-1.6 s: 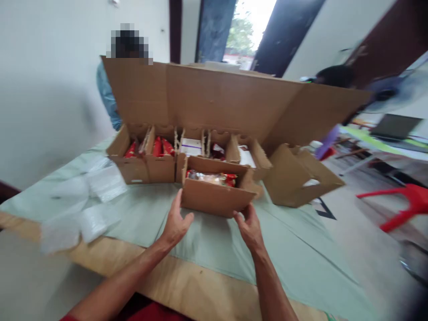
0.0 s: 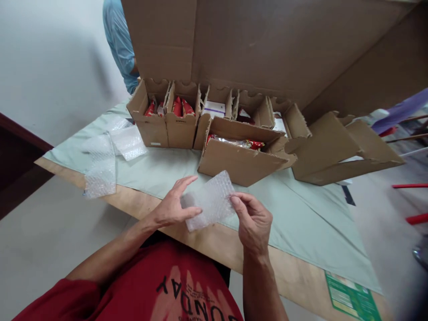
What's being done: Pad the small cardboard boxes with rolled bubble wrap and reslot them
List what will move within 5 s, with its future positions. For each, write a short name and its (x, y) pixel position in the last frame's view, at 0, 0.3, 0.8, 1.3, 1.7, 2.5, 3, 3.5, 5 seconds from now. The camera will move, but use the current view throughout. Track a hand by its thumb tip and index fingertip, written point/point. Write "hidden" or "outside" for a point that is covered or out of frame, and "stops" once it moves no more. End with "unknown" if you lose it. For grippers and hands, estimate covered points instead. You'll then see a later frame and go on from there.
clear bubble wrap sheet: (209, 202) (243, 214) (270, 218) (227, 206) (212, 208) (238, 215) (219, 221) (218, 221) (220, 210)
left hand: (198, 208)/(197, 177) (196, 211)/(204, 201) (204, 215)/(212, 200) (194, 200)/(196, 188) (242, 217)/(250, 213) (205, 194)/(206, 196) (185, 177)/(186, 163) (174, 205)/(176, 190) (180, 192)/(179, 189)
right hand: (234, 196)/(231, 196) (293, 198)/(294, 201) (345, 211)/(351, 221) (285, 207)/(283, 211) (277, 212)/(272, 221) (286, 227)/(282, 225) (276, 217)/(282, 210) (275, 235)/(277, 227) (285, 242)/(285, 229)

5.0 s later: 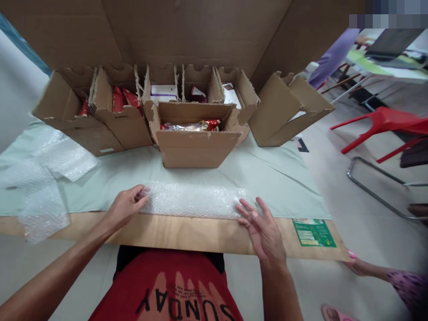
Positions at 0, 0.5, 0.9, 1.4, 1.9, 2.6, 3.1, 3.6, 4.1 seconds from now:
clear bubble wrap sheet: (194, 201) (195, 201) (187, 216) (153, 213) (142, 179) (145, 194) (145, 194) (153, 195) (148, 213)
left hand: (147, 196)/(148, 192) (143, 198)/(141, 202) (133, 181)/(134, 169) (142, 184)/(148, 174) (136, 200)/(129, 182) (139, 218)/(144, 209) (136, 218)/(139, 208) (141, 198)/(141, 194) (143, 211)/(150, 197)
right hand: (256, 210)/(256, 197) (242, 201)/(245, 205) (223, 240)/(231, 213) (164, 253)/(157, 236) (141, 183)/(151, 160) (157, 207)/(151, 206) (157, 210)/(150, 209) (159, 211)/(154, 202) (160, 212)/(158, 202)

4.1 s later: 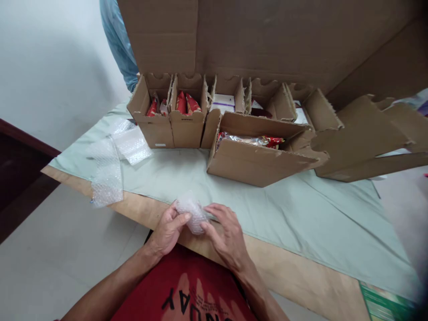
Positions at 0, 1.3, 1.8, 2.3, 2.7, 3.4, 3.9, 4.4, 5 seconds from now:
small cardboard box with rice cracker packet: (257, 153) (260, 156) (262, 145) (254, 157) (219, 169) (239, 188) (238, 190) (297, 181) (365, 170)
clear bubble wrap sheet: (192, 215) (311, 143) (282, 162) (282, 162) (282, 162) (282, 162) hidden hidden hidden
left hand: (191, 212)/(194, 199) (227, 166)/(241, 168) (225, 159)/(235, 146) (233, 158)/(219, 136) (199, 180)/(185, 159) (204, 194)/(193, 167) (208, 195)/(196, 173) (244, 209)/(245, 183) (236, 211)/(246, 202)
right hand: (205, 218)/(203, 207) (317, 141)/(307, 143) (304, 148)/(295, 145) (285, 171)/(281, 165) (257, 201)/(253, 187) (262, 228)/(281, 201) (280, 234)/(292, 174) unknown

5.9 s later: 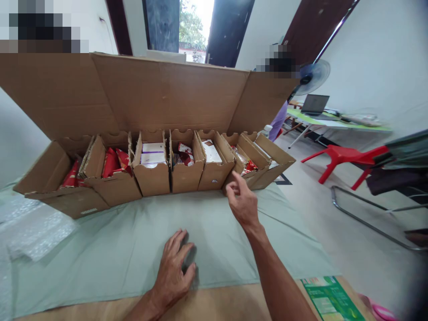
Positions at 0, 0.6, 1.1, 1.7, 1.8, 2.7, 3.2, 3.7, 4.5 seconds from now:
small cardboard box with white carton: (214, 161) (251, 230) (268, 259) (174, 196) stops
clear bubble wrap sheet: (5, 285) (5, 285) (5, 285) (5, 285) (5, 285) (0, 316) (142, 288) (144, 299) (110, 280)
clear bubble wrap sheet: outside outside outside outside outside outside outside (4, 270) (67, 282)
left hand: (187, 262)/(193, 247) (178, 251)/(179, 231) (209, 268)/(200, 225) (125, 242)/(113, 217) (90, 260)/(83, 238) outside (32, 275)/(37, 260) unknown
right hand: (226, 186)/(228, 172) (288, 282)/(279, 265) (276, 292)/(277, 277) (199, 220)/(204, 205) (201, 226)/(205, 213) (189, 241)/(187, 234) (147, 268)/(141, 257) (137, 269)/(144, 274) (81, 257)/(71, 241)

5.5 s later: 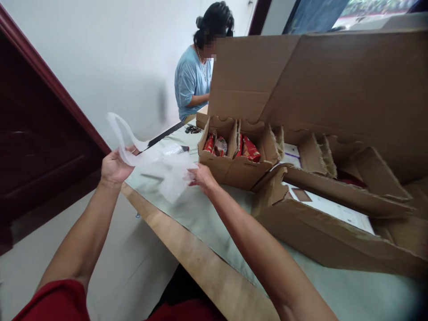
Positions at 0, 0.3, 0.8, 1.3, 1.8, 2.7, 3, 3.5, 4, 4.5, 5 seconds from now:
clear bubble wrap sheet: (126, 143) (128, 146) (297, 256) (299, 311) (306, 316) outside outside outside outside outside (294, 316)
left hand: (125, 146)/(128, 150) (117, 155)/(122, 155) (216, 237)/(224, 243) (246, 303)/(254, 295) (252, 273)/(265, 271) (242, 300)/(240, 277) (221, 239)/(224, 229) (225, 239)/(229, 225) (254, 235)/(251, 208) (266, 233)/(260, 202) (274, 309)/(287, 285)
right hand: (183, 174)/(185, 172) (195, 199)/(198, 189) (347, 259)/(291, 243) outside outside outside outside outside outside/(410, 313) (337, 267)/(339, 244) (306, 320)/(308, 289)

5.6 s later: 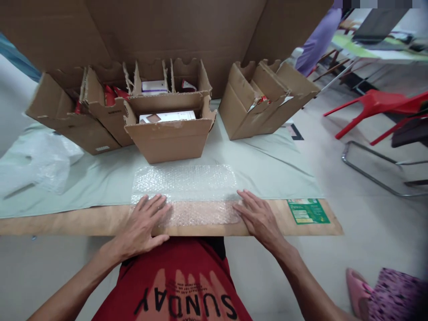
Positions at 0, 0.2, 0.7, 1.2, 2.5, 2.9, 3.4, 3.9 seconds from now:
clear bubble wrap sheet: (189, 195) (192, 197) (196, 190) (189, 194) (134, 184) (138, 191) (138, 192) (139, 199)
left hand: (163, 231)/(170, 205) (154, 224)/(163, 201) (149, 187)/(147, 186) (142, 187)/(138, 191) (139, 210)/(140, 201) (138, 216)/(139, 207) (135, 213)/(136, 204) (128, 207)/(128, 199)
right hand: (244, 211)/(233, 208) (250, 203)/(243, 204) (248, 186)/(245, 188) (231, 191)/(232, 192) (150, 194)/(145, 181) (157, 201)/(150, 202) (155, 207)/(147, 206) (151, 209)/(144, 203)

